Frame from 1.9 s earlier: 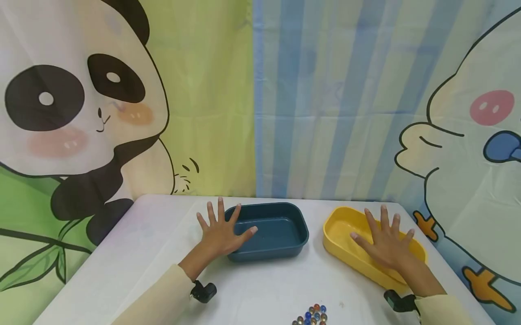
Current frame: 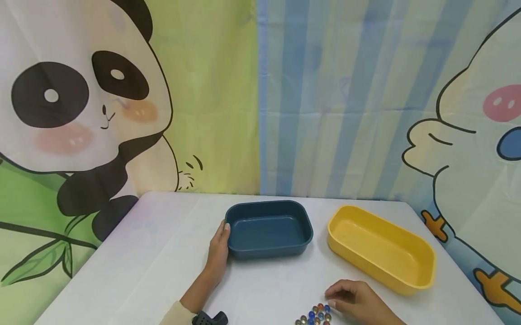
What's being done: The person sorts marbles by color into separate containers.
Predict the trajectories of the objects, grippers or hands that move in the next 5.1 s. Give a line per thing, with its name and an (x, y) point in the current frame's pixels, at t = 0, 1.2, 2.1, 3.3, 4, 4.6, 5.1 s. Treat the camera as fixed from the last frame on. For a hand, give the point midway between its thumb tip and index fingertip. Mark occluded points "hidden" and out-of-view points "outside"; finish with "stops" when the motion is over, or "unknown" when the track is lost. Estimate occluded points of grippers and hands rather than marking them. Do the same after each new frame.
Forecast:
blue glass marble: (327, 308) (328, 307) (328, 308) (333, 277) (324, 240) (310, 221) (304, 215)
right hand: (326, 303) (323, 309) (324, 310) (330, 280) (322, 241) (309, 218) (302, 210)

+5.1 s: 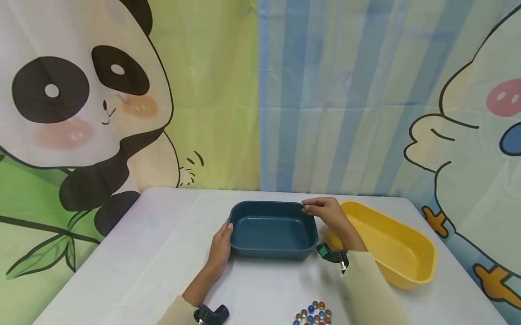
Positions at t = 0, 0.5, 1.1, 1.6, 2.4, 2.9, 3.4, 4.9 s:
blue glass marble: (304, 210) (301, 212) (270, 220) (270, 220) hidden hidden hidden hidden
right hand: (303, 206) (298, 207) (299, 202) (301, 201) (293, 230) (295, 264) (297, 292) (306, 313)

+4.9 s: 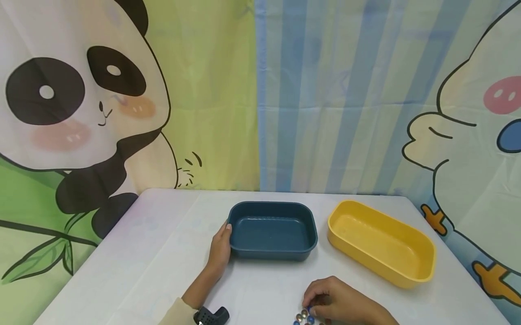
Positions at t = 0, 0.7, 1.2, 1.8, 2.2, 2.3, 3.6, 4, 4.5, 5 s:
dark blue glass marble: (310, 311) (306, 299) (309, 272) (307, 241) (304, 227) (302, 223) (293, 208) (293, 205) (290, 204) (266, 237)
right hand: (306, 313) (304, 301) (308, 272) (307, 240) (304, 227) (303, 223) (297, 207) (296, 204) stops

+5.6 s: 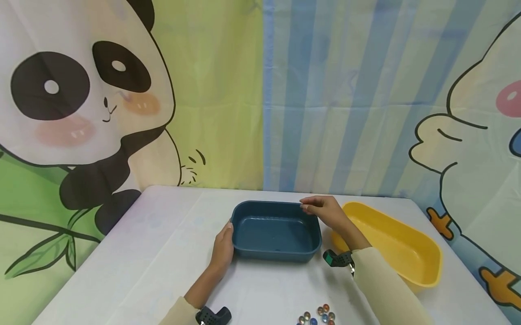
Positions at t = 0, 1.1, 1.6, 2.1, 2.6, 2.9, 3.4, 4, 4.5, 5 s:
light blue glass marble: (325, 318) (325, 318) (325, 318) (325, 318) (325, 318) (320, 313) (315, 313) (309, 316) (308, 315) (306, 311)
right hand: (301, 205) (305, 235) (313, 261) (319, 294) (322, 314) (316, 310) (313, 312) (301, 318) stops

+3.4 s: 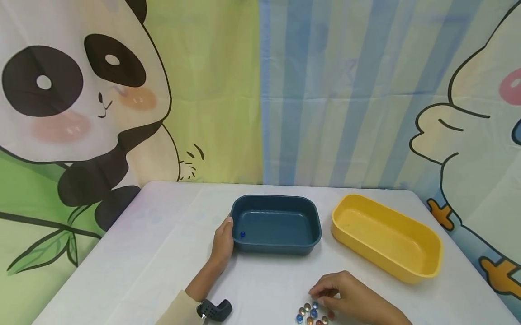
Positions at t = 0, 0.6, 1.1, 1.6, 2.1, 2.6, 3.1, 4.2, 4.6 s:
light blue glass marble: (315, 305) (308, 309) (307, 307) (305, 303) (307, 277) (310, 248) (303, 225) (294, 208) (295, 207)
right hand: (312, 304) (301, 310) (302, 313) (303, 310) (307, 280) (311, 249) (304, 226) (294, 207) (293, 205)

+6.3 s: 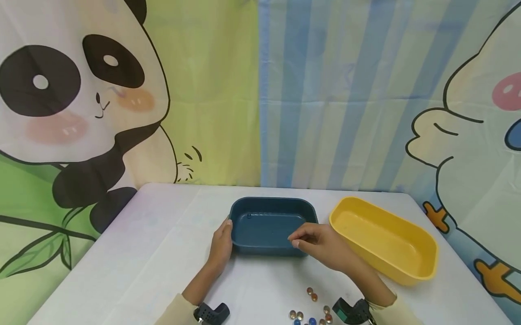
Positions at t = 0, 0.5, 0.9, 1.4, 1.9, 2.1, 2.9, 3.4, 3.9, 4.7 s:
blue glass marble: (312, 321) (312, 321) (312, 321) (312, 321) (312, 321) (311, 320) (313, 316) (314, 271) (310, 244) (309, 209)
right hand: (289, 243) (298, 276) (306, 295) (306, 310) (306, 318) (305, 321) (307, 318) (312, 273) (310, 245) (307, 210)

